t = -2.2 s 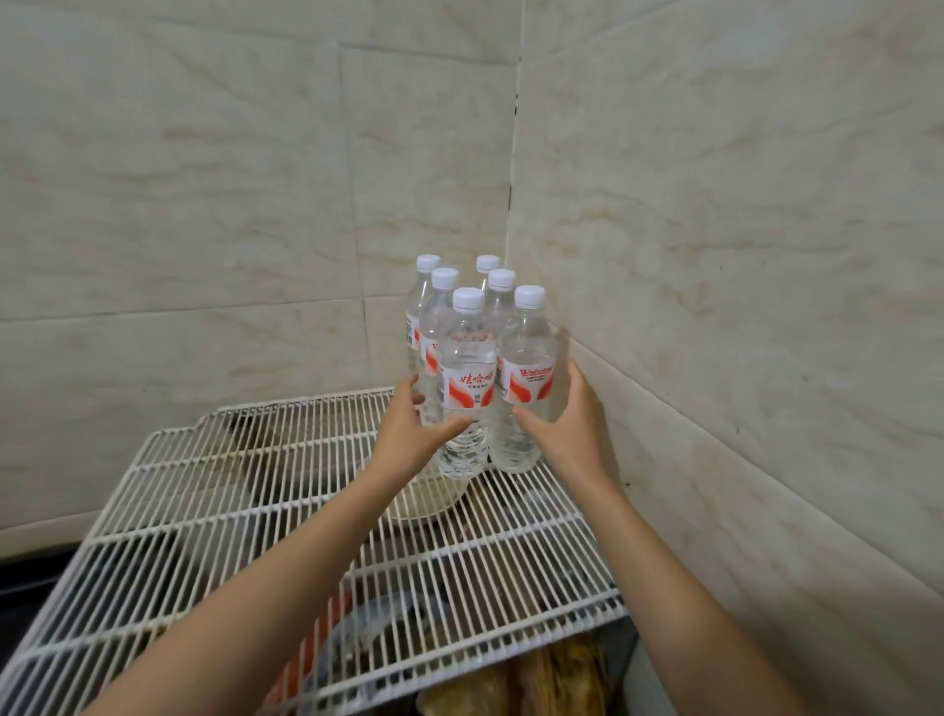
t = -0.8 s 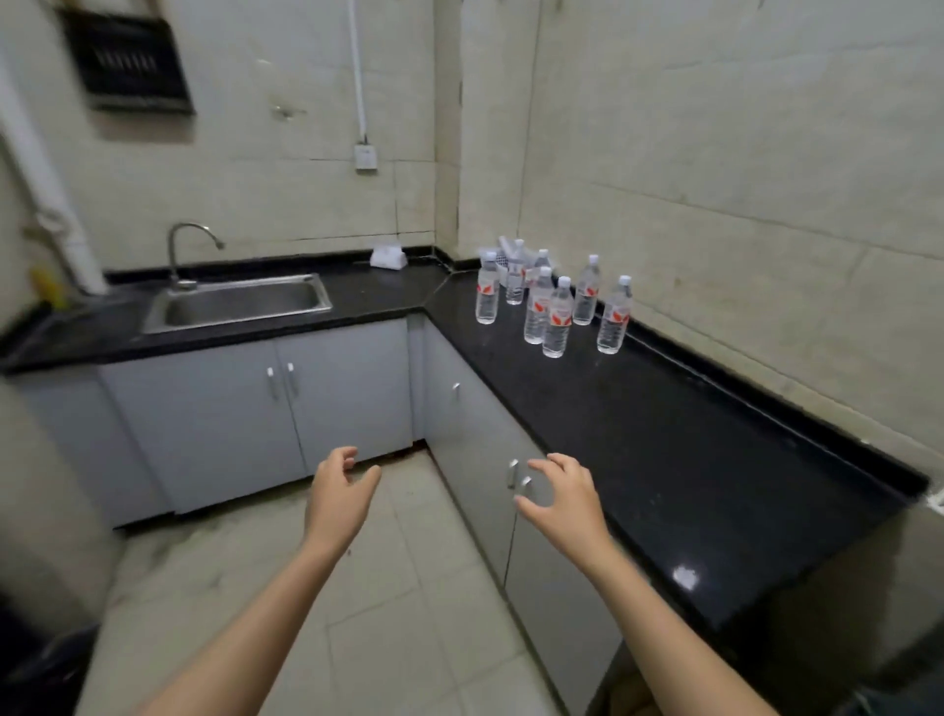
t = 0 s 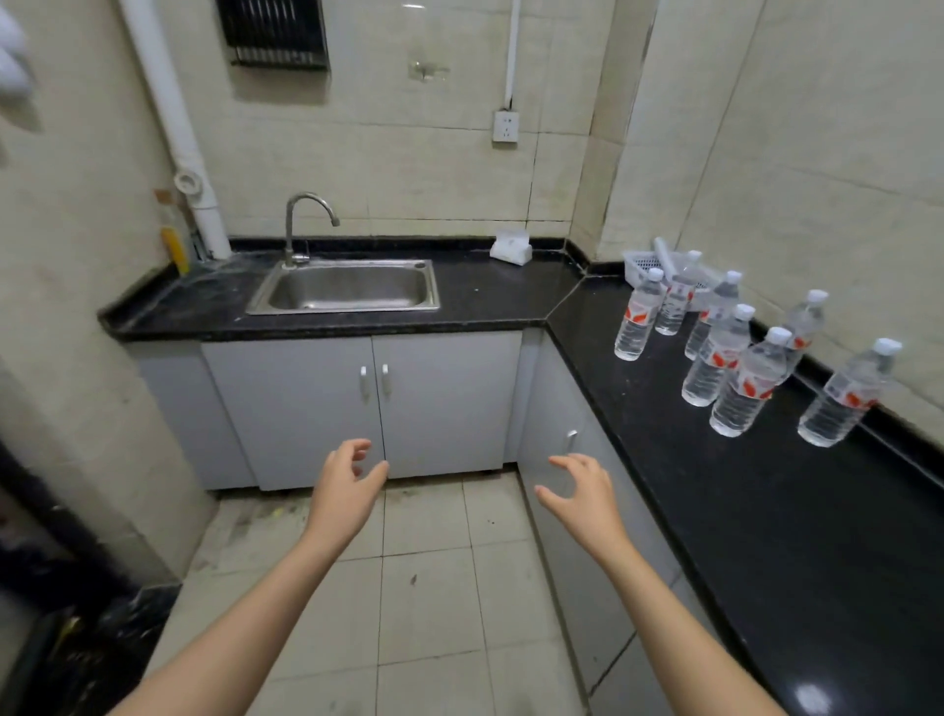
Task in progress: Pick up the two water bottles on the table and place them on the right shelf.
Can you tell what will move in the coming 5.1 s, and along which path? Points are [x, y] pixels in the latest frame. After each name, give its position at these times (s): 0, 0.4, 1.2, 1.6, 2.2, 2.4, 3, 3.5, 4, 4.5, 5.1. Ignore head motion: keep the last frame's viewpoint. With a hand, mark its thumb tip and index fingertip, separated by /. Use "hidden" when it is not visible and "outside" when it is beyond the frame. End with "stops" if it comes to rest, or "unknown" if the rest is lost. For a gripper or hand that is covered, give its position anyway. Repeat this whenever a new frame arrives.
clear water bottle with red label: [637, 316] [637, 316] [637, 316] [637, 316] [638, 299] [647, 314] [639, 301] [641, 295] [631, 306] [633, 365] [633, 530]
clear water bottle with red label: [677, 294] [677, 294] [677, 294] [677, 294] [677, 294] [677, 294] [675, 292] [624, 288] [622, 284] [639, 324] [682, 465]
left hand: [384, 459]/[371, 440] [363, 382]/[355, 375] [508, 306]/[506, 303] [563, 297]/[560, 295] [614, 299]/[613, 298] [634, 298]/[634, 293] [679, 288]/[686, 277] [630, 286]/[636, 270] [622, 284]/[637, 268] [631, 320]/[663, 313] [663, 466]/[719, 459]
right hand: [536, 489]/[547, 460] [497, 406]/[511, 389] [586, 339]/[607, 330] [626, 309]/[663, 300] [625, 286]/[658, 283] [640, 304]/[673, 296] [626, 289]/[657, 288] [632, 283]/[664, 283] [624, 293]/[651, 298] [628, 343]/[667, 366] [639, 501]/[690, 547]

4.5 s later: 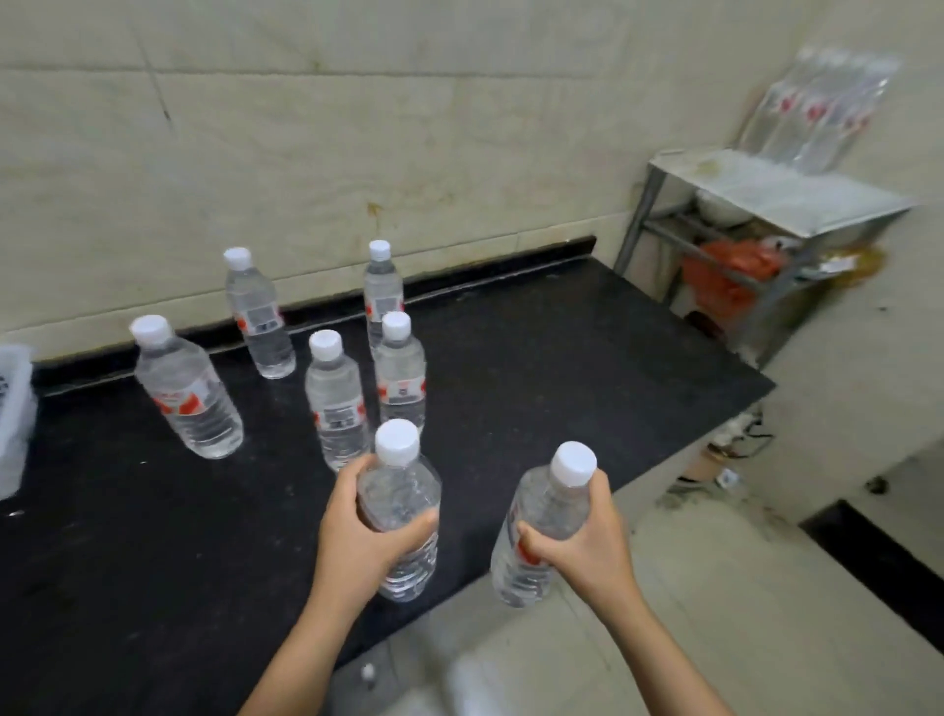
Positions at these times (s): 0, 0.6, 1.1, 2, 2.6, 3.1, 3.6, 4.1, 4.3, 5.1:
clear water bottle with red label: [541, 526] [842, 527] [935, 448] outside outside [877, 147] [846, 150] [837, 150] stops
clear water bottle with red label: [400, 511] [717, 467] [805, 357] outside outside [908, 129] [890, 130] stops
left hand: [440, 525]/[397, 458] [755, 487]/[719, 429] [846, 366]/[804, 334] outside outside [926, 122]/[900, 109] [909, 125]/[880, 108] [908, 126]/[873, 105] [893, 143]/[858, 124] [875, 240]/[857, 232]
right hand: [518, 532]/[553, 467] [852, 512]/[891, 466] [936, 419]/outside outside outside [936, 117]/outside [914, 114]/[924, 82] [917, 122]/[924, 92] [929, 132]/[938, 107] [920, 209]/[891, 188]

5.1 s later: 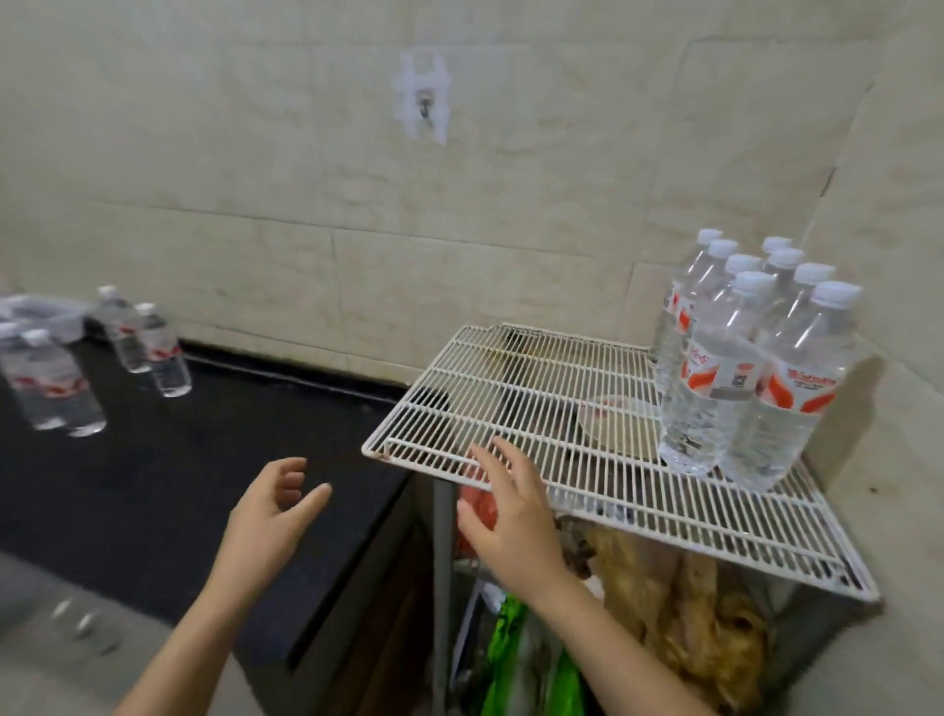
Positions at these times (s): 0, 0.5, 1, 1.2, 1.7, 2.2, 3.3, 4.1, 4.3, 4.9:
clear water bottle with red label: hidden [31, 338] [31, 338] [31, 338] [31, 338] [31, 338] [31, 338] [25, 341] outside outside
clear water bottle with red label: [25, 378] [25, 378] [25, 378] [25, 378] [25, 378] [25, 378] [25, 378] outside outside outside
left hand: [326, 485]/[310, 457] outside unknown
right hand: [452, 493]/[462, 437] outside/[86, 659] outside outside outside outside outside/[26, 336] outside outside outside

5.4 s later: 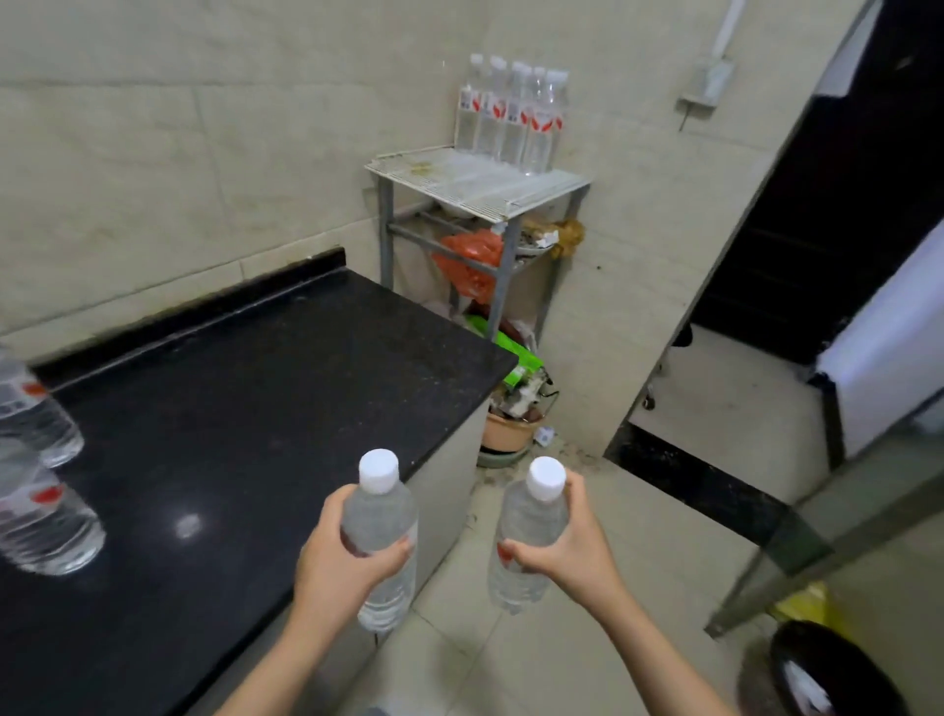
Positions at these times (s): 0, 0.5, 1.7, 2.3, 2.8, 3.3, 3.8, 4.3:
clear water bottle with red label: [379, 542] [532, 360] [565, 116] [453, 83] [438, 92] [437, 98] [459, 96] [459, 96]
clear water bottle with red label: [528, 536] [620, 392] [613, 146] [477, 86] [456, 97] [465, 91] [509, 93] [509, 93]
left hand: [420, 546]/[380, 489] [557, 362]/[538, 330] [568, 129]/[545, 101] [466, 75]/[434, 67] [450, 88]/[427, 78] [447, 101]/[422, 86] [453, 114]/[431, 117] [528, 223]/[513, 236]
right hand: [499, 544]/[539, 474] [604, 393]/[634, 352] [603, 141]/[615, 107] [466, 75]/[476, 54] [443, 89]/[449, 68] [450, 83]/[456, 71] [467, 116]/[457, 103] [516, 185]/[488, 170]

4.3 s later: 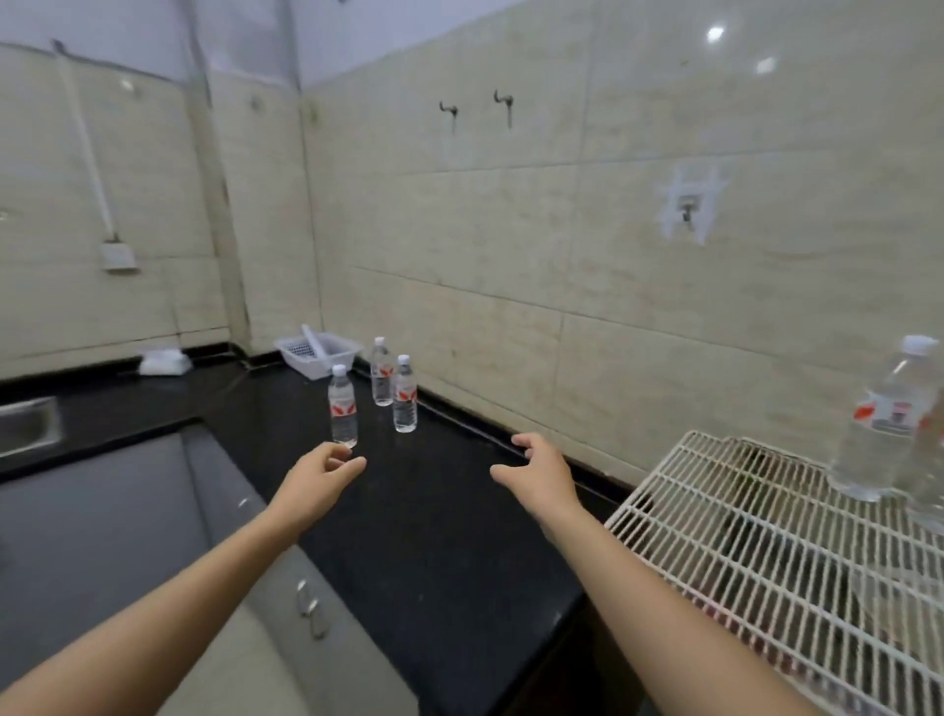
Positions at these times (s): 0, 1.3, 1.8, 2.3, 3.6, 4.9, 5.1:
clear water bottle with red label: [342, 407] [342, 407] [342, 407] [342, 407] [350, 406] [316, 499] [306, 538]
clear water bottle with red label: [382, 372] [382, 372] [382, 372] [382, 372] [380, 371] [330, 435] [339, 447]
left hand: [365, 458]/[356, 455] outside [71, 433]/[71, 432] [194, 410]/[200, 409] [367, 368]/[370, 355] [315, 429]/[336, 404] [325, 445]/[341, 410]
right hand: [494, 466]/[511, 435] [124, 475]/[144, 442] [181, 439]/[192, 415] [253, 435]/[268, 412] [339, 383]/[363, 381] [305, 461]/[329, 460] [303, 493]/[311, 491]

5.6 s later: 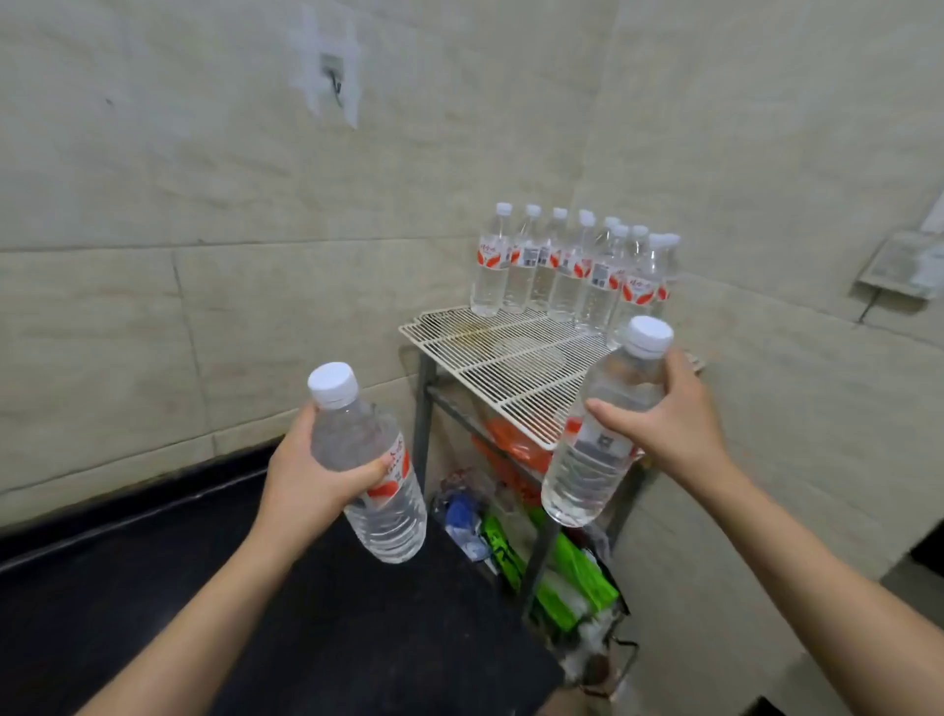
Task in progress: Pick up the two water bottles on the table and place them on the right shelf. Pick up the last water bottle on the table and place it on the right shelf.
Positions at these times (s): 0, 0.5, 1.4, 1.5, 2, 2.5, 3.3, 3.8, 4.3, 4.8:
clear water bottle with red label: [605, 424] [601, 297] [556, 258] [555, 263] [553, 271] [567, 267] hidden hidden hidden hidden
clear water bottle with red label: [367, 465] [483, 307] [528, 278] [525, 277] [536, 271] [534, 274] hidden hidden hidden hidden
left hand: [395, 469]/[368, 411] [504, 308]/[468, 271] [545, 268]/[510, 246] [540, 268]/[510, 244] [544, 265]/[535, 241] [546, 278]/[507, 244] outside unknown
right hand: [580, 404]/[621, 355] [588, 278]/[609, 246] [547, 235]/[558, 222] [543, 241]/[558, 226] [547, 227]/[555, 222] [560, 242]/[578, 218] [411, 432]/[375, 388] outside outside outside

